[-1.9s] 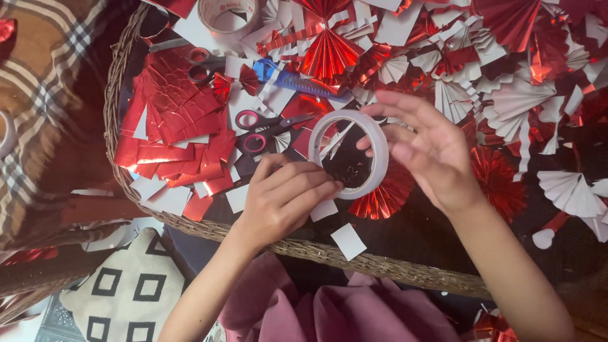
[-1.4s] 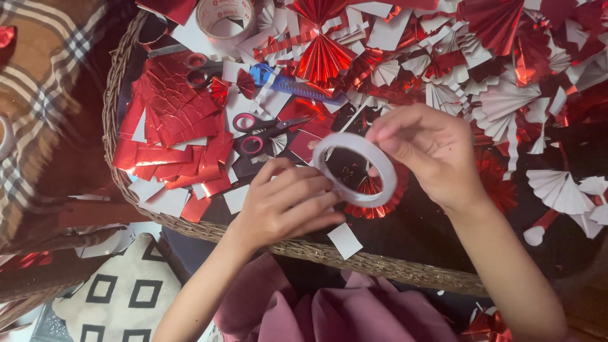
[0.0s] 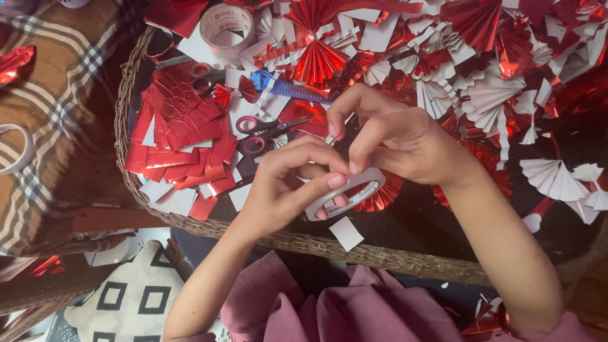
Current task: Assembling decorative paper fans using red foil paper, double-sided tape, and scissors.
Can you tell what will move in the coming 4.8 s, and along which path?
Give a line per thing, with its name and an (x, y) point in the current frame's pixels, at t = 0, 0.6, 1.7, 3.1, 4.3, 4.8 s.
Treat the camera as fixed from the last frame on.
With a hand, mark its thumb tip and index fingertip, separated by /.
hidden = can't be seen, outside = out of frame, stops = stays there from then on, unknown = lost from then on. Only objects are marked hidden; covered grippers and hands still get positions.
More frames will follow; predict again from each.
white double-sided tape roll: (345, 194) (337, 173) (337, 168) (327, 173) (339, 168) (336, 171)
black and pink scissors: (270, 132) (270, 132) (275, 128) (320, 133) (312, 134) (302, 156)
left hand: (343, 180)/(346, 174) (337, 150)/(340, 145) (274, 137)/(270, 115) (336, 151)/(333, 131) (333, 175)/(322, 116) (274, 166)/(292, 140)
right hand: (355, 162)/(356, 173) (341, 166)/(367, 147) (346, 150)/(350, 129) (351, 158)/(355, 135) (340, 154)/(346, 132) (335, 158)/(339, 137)

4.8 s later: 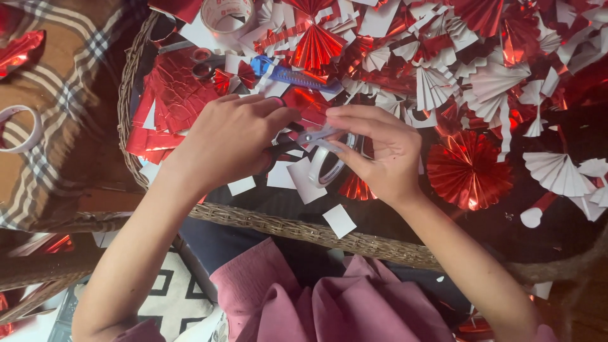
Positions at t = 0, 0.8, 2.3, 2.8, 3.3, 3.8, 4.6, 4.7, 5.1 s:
white double-sided tape roll: (332, 158) (320, 153) (299, 128) stops
black and pink scissors: (296, 141) (262, 128) (237, 135) stops
red foil pleated half-circle fan: (360, 175) (360, 175) (376, 159) (379, 162) (379, 161) (378, 161) (376, 160) stops
left hand: (267, 149)/(286, 123) (241, 154)/(243, 121) (378, 152)/(364, 145) (376, 152)/(364, 146) (361, 143)/(359, 147) (367, 144)/(362, 153) (369, 144)/(364, 148) (375, 151)/(362, 139) (353, 182)/(369, 143)
right hand: (325, 141)/(329, 120) (296, 134)/(295, 94) (392, 156)/(394, 148) (392, 156)/(393, 151) (392, 156)/(394, 152) (384, 156)/(392, 153) (379, 157)/(393, 152) stops

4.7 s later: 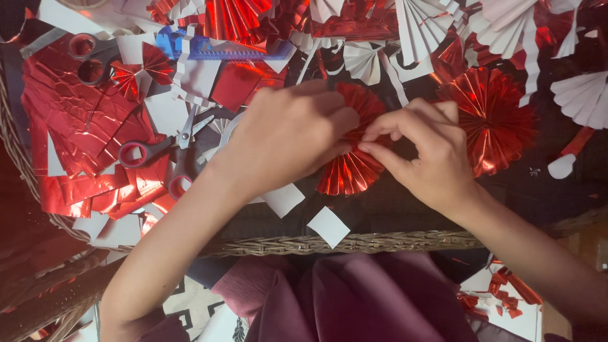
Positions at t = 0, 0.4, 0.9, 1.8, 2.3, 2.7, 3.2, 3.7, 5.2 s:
left hand: (353, 139)/(332, 129) (332, 184)/(342, 127) (339, 171)/(340, 131) (339, 172)/(340, 133) (340, 171)/(341, 134) (339, 172)/(341, 133) (338, 169)/(340, 136) (336, 161)/(341, 132) (349, 182)/(356, 124)
right hand: (360, 143)/(373, 138) (358, 139)/(373, 140) (355, 136)/(363, 145) (354, 140)/(358, 141) (350, 139)/(352, 137) (345, 141)/(353, 136) (348, 125)/(365, 138) (344, 175)/(359, 122) (369, 131)/(375, 128)

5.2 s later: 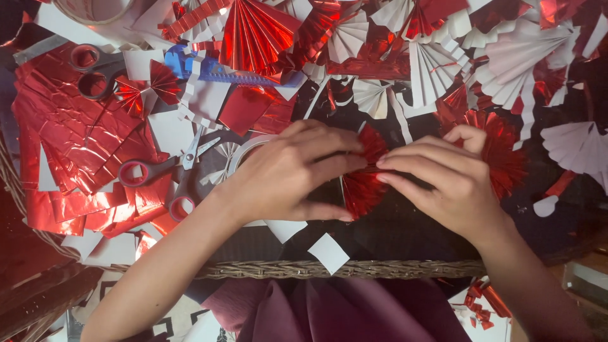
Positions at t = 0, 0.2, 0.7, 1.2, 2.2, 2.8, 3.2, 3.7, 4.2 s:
red foil pleated half-circle fan: (364, 171) (365, 172) (364, 177) (363, 180) (375, 174) (363, 179) (356, 182) (352, 185) (358, 189)
left hand: (355, 221)/(364, 163) (343, 218)/(353, 128) (355, 188)/(361, 170) (365, 192)/(358, 181) (365, 194)/(369, 157) (343, 209)/(350, 162) (327, 205)/(334, 173) (319, 178)/(328, 169) (322, 178)/(314, 178)
right hand: (375, 169)/(382, 167) (379, 166)/(384, 173) (359, 217)/(379, 159) (365, 181)/(373, 178) (371, 235)/(399, 140) (391, 158)/(392, 153) (378, 177)/(381, 170) (383, 177)/(383, 178) (373, 183)/(385, 181)

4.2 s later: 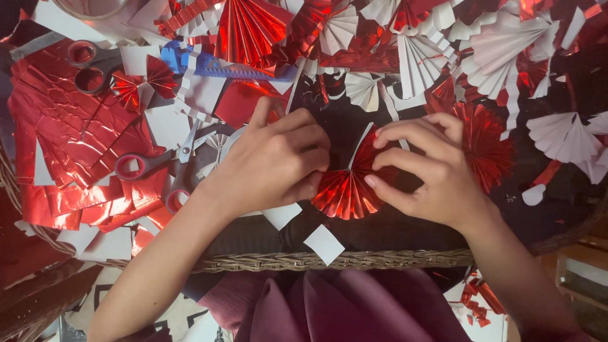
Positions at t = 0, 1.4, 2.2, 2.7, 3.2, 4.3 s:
red foil pleated half-circle fan: (352, 182) (369, 187) (365, 187) (365, 187) (365, 187) (402, 137)
left hand: (317, 169)/(309, 168) (335, 155)/(323, 164) (311, 193)/(306, 148) (281, 183)/(287, 157) (227, 132)/(215, 128) (159, 146)/(151, 127)
right hand: (367, 172)/(378, 171) (379, 191)/(366, 147) (461, 162)/(437, 141) (445, 179)/(444, 178) (430, 197)/(424, 184) (426, 153)/(404, 145)

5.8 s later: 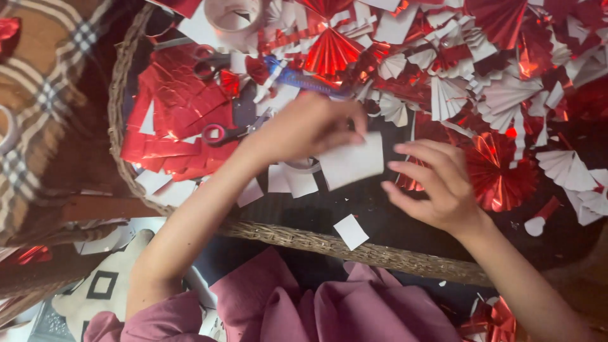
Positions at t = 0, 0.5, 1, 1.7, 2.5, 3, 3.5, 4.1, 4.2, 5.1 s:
small white paper rectangle: (351, 160) (339, 136) (302, 103) stops
white-backed red foil sheet: hidden hidden hidden (191, 102) (217, 59) (410, 171) (331, 191) (360, 148) (363, 147) (355, 149)
large white-backed foil rectangle: hidden hidden hidden hidden (218, 126) (208, 120) stops
left hand: (362, 144)/(362, 134) (350, 110)/(342, 106) (183, 110)/(203, 96) (194, 86)/(181, 97) (174, 15)/(180, 27) (370, 165)/(373, 163) (366, 159)/(333, 147) (356, 179)/(347, 150) (356, 182)/(352, 159) (336, 164)/(342, 162)
right hand: (384, 179)/(391, 164) (372, 169)/(375, 161) (376, 168)/(378, 171) (373, 173)/(375, 178) (380, 172)/(383, 176) (379, 215)/(416, 164) (349, 201)/(341, 186) (359, 179)/(362, 152) (360, 174)/(365, 155) (366, 175)/(360, 174)

